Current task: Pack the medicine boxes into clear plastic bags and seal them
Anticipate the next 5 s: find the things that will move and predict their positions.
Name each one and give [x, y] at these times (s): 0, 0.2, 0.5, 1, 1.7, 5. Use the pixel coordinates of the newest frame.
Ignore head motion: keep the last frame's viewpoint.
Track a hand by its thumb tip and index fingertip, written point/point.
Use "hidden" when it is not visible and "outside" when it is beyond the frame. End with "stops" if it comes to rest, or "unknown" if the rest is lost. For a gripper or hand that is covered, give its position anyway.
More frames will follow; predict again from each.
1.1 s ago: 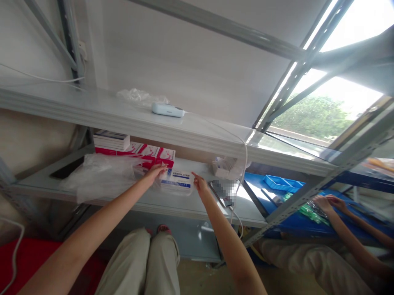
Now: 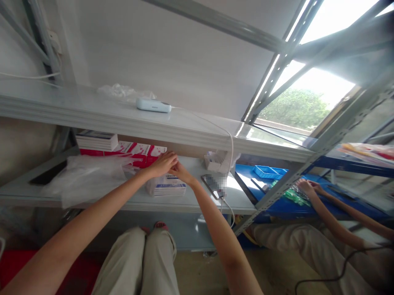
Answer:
left hand: [177, 162]/[176, 164] [181, 166]/[177, 166] [166, 168]/[166, 167] [162, 168]/[166, 170] [169, 168]/[171, 171] unknown
right hand: [166, 169]/[166, 162] [169, 164]/[166, 167] [170, 166]/[166, 176] [178, 168]/[170, 170] [177, 176]/[171, 176] unknown

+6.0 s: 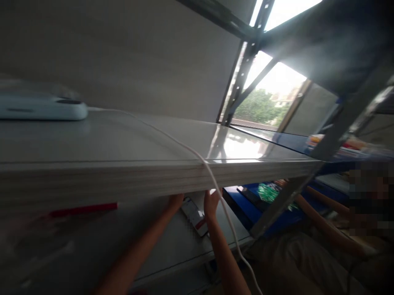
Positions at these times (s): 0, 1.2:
right hand: [206, 186]/[210, 180] [4, 263]/[17, 249]

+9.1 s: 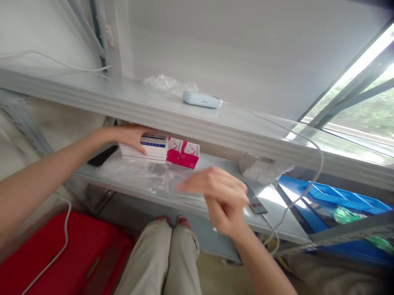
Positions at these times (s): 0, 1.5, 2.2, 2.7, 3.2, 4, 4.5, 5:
stack of white and blue medicine boxes: [145, 147] [200, 171] [193, 179] [188, 182] [194, 185] [193, 186] [194, 185] [197, 191]
clear plastic bag: [171, 180] [171, 180] [171, 180] [198, 207] [209, 206] [203, 207] [191, 203] hidden
left hand: [148, 153]/[158, 134] [169, 169]/[174, 160] [185, 193]/[195, 167] [178, 190]/[190, 172] [181, 194]/[196, 176] [173, 192]/[173, 191] [168, 178]/[170, 176] unknown
right hand: [206, 207]/[182, 195] [210, 185]/[211, 155] [195, 192]/[198, 167] [205, 192]/[203, 178] [208, 166]/[204, 169] [205, 179]/[204, 172] [192, 194]/[193, 173] [195, 198]/[195, 177]

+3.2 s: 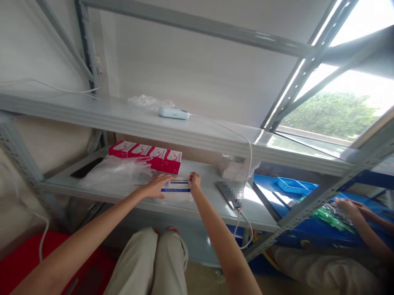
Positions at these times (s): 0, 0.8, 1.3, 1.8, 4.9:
stack of white and blue medicine boxes: [176, 188] [175, 189] [175, 187] [176, 190] [205, 199]
clear plastic bag: [179, 194] [174, 195] [166, 194] hidden [179, 189]
left hand: [163, 196]/[177, 178] [157, 196]/[157, 195] [151, 183]/[153, 180] unknown
right hand: [187, 169]/[185, 172] [185, 181]/[185, 175] [173, 195]/[174, 176] [176, 198]/[176, 179] [185, 169]/[180, 177]

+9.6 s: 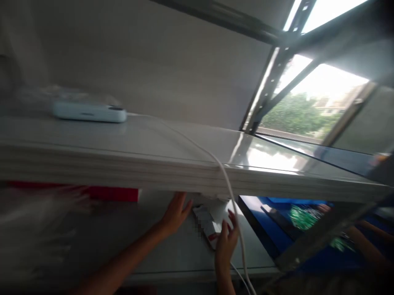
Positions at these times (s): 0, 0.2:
left hand: [189, 201]/[192, 189] [116, 238]/[124, 219]

